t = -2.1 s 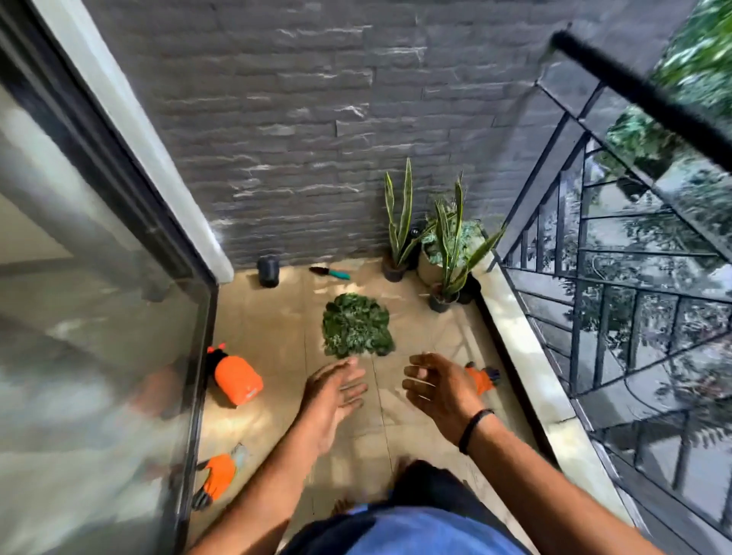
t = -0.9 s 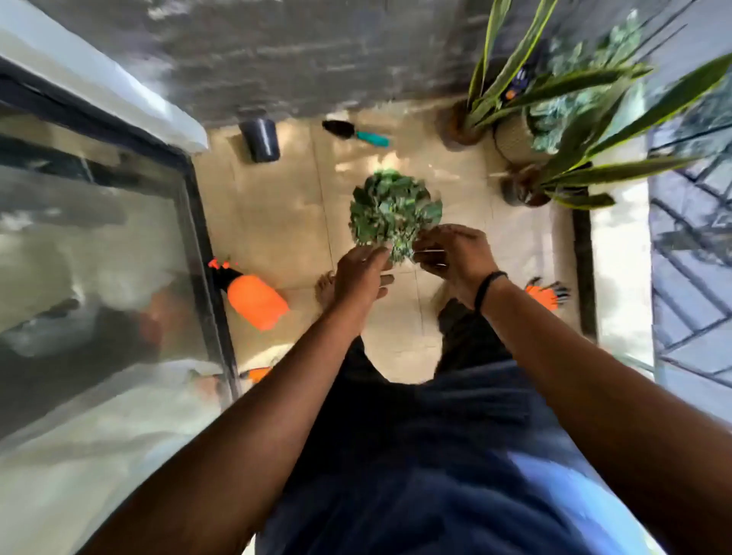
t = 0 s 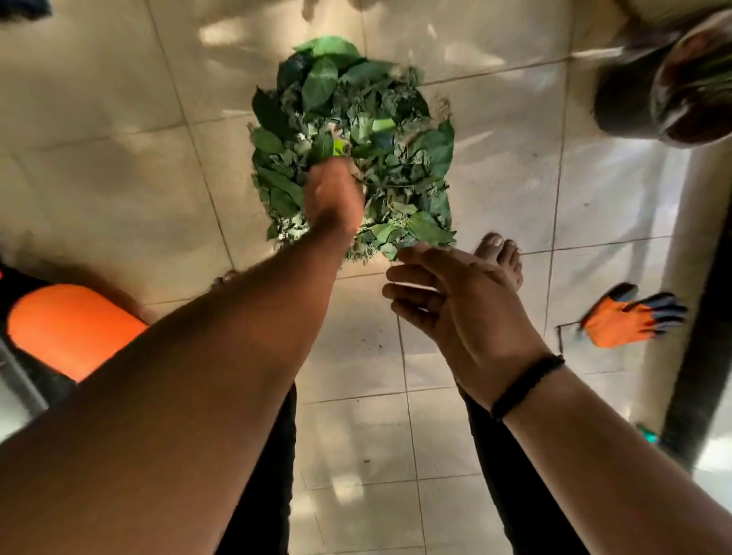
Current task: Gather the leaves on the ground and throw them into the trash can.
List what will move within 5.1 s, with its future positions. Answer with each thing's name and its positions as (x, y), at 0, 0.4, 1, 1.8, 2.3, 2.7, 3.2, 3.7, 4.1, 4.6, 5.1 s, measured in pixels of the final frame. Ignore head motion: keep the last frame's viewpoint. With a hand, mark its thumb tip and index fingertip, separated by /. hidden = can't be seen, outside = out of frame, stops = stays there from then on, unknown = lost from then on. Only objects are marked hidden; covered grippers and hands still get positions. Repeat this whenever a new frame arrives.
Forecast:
bunch of green leaves: hidden (389, 273) (407, 162) (363, 186) (355, 197) (330, 184) (264, 182) hidden hidden hidden hidden
pile of green leaves: (352, 149) (352, 149) (353, 153) (347, 129) stops
left hand: (351, 182)/(343, 169) (401, 272)/(405, 259) (319, 168)/(287, 148) (328, 191)/(328, 175) (329, 233)/(305, 214) (310, 201)/(294, 197) (277, 205)/(267, 198) unknown
right hand: (417, 248)/(398, 257) (395, 228)/(378, 240) (414, 158)/(432, 156) (378, 187)/(378, 174) (375, 198)/(377, 190) (370, 197)/(369, 184) (324, 225)/(300, 197) unknown

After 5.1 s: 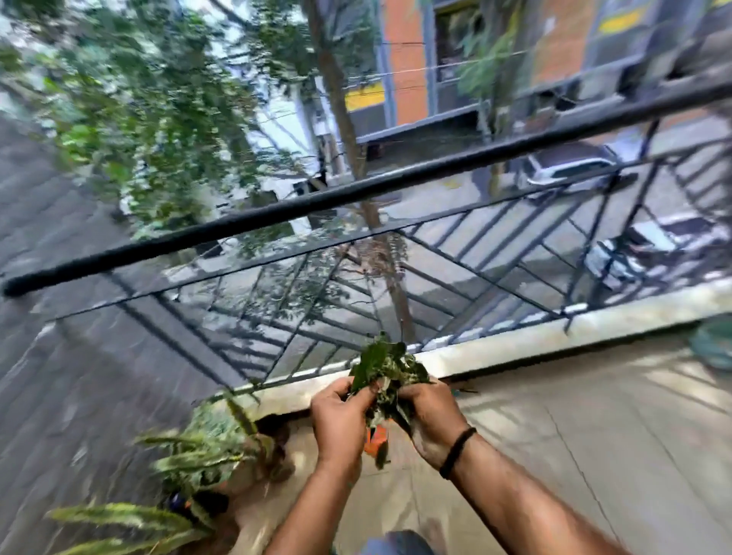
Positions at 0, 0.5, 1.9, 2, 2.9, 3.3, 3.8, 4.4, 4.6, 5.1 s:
bunch of green leaves: (387, 373) (567, 310) outside outside outside outside hidden hidden hidden hidden
left hand: (380, 386)/(377, 383) (563, 315)/(563, 311) outside outside outside outside unknown
right hand: (393, 405)/(382, 375) (578, 333)/(571, 316) outside outside outside outside unknown

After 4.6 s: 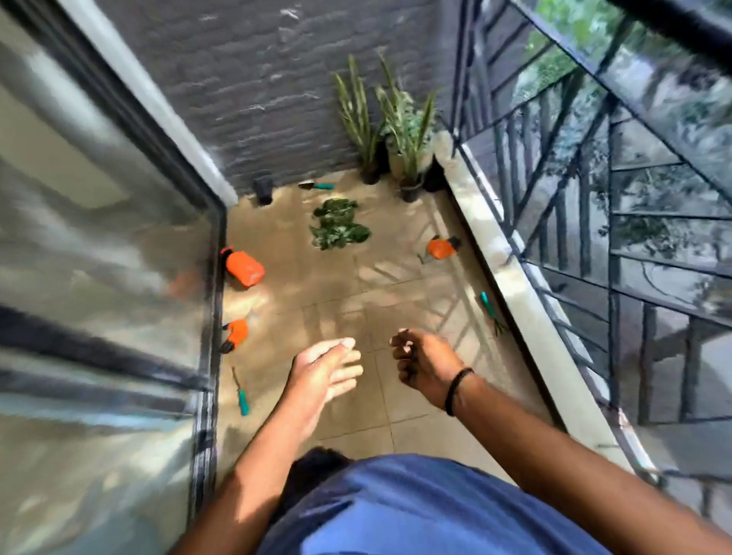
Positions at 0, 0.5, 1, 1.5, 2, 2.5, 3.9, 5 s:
bunch of green leaves: hidden hidden hidden hidden hidden hidden (336, 191) (323, 170)
left hand: (346, 347)/(355, 345) (379, 252)/(384, 259) (386, 169)/(388, 178) (329, 108)/(333, 113) (297, 120)/(299, 127) (336, 219)/(336, 227) (332, 188)/(333, 191) (321, 164)/(319, 168)
right hand: (398, 336)/(396, 344) (429, 263)/(422, 267) (426, 168)/(422, 166) (373, 90)/(368, 87) (311, 106)/(308, 109) (333, 191)/(331, 195) (332, 194)/(331, 191) (323, 178)/(320, 175)

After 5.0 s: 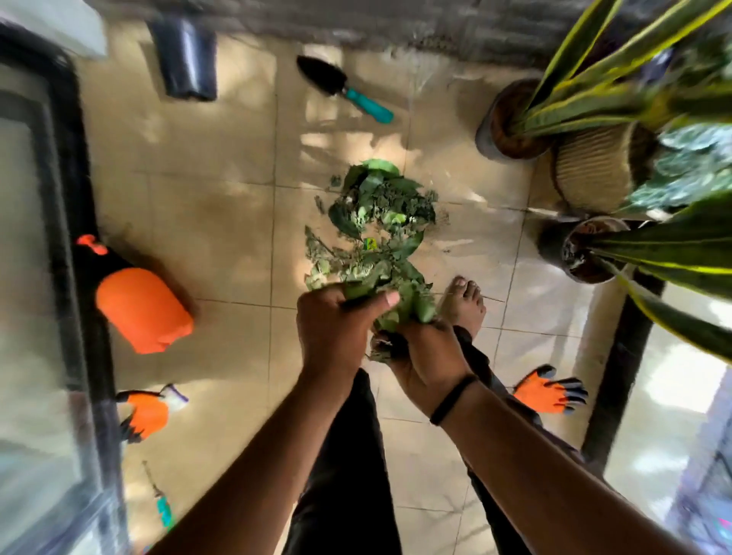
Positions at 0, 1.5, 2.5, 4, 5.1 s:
bunch of green leaves: (395, 307) hidden hidden outside outside

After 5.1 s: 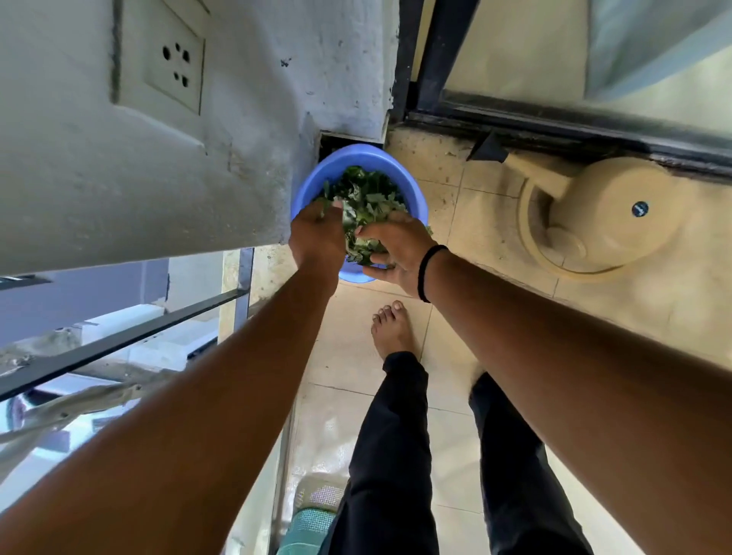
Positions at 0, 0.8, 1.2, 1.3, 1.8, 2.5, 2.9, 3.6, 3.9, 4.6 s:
left hand: (345, 205)/(348, 210) (373, 244)/(387, 258) (389, 251)/(406, 262) (385, 245)/(402, 260) outside unknown
right hand: (356, 235)/(367, 222) (428, 234)/(448, 210) (414, 237)/(412, 239) (407, 240)/(398, 244) outside unknown

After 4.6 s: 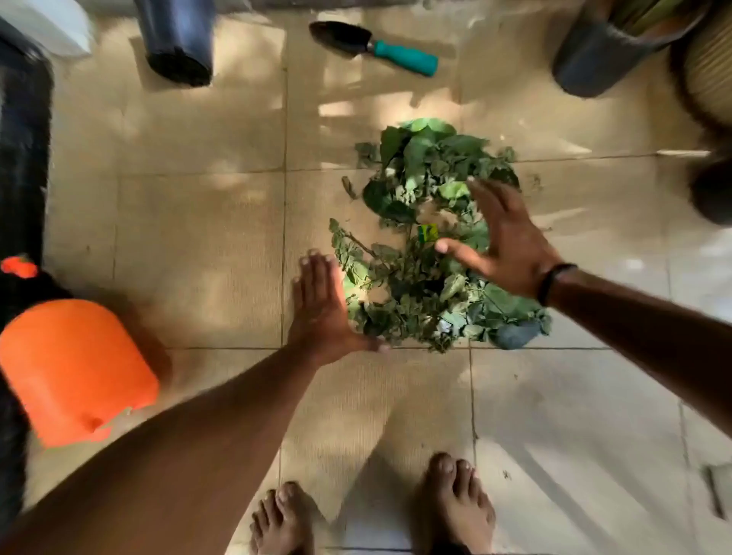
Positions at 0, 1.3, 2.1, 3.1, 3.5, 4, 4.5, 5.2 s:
pile of green leaves: (435, 240) (439, 271) (435, 273) (432, 277) (435, 281) (437, 281) (435, 281) (432, 285)
left hand: (395, 345)/(332, 254) (331, 265)/(295, 166) (329, 271)/(299, 165) (327, 267)/(294, 161) (329, 222)/(304, 163) (414, 111)/(433, 127) (408, 127)/(403, 170) (419, 154)/(421, 180)
right hand: (439, 236)/(470, 176) (442, 192)/(451, 168) (408, 232)/(415, 204) (434, 214)/(410, 189) (431, 202)/(412, 185) (441, 188)/(425, 169) (431, 189)/(441, 146) (423, 205)/(415, 196)

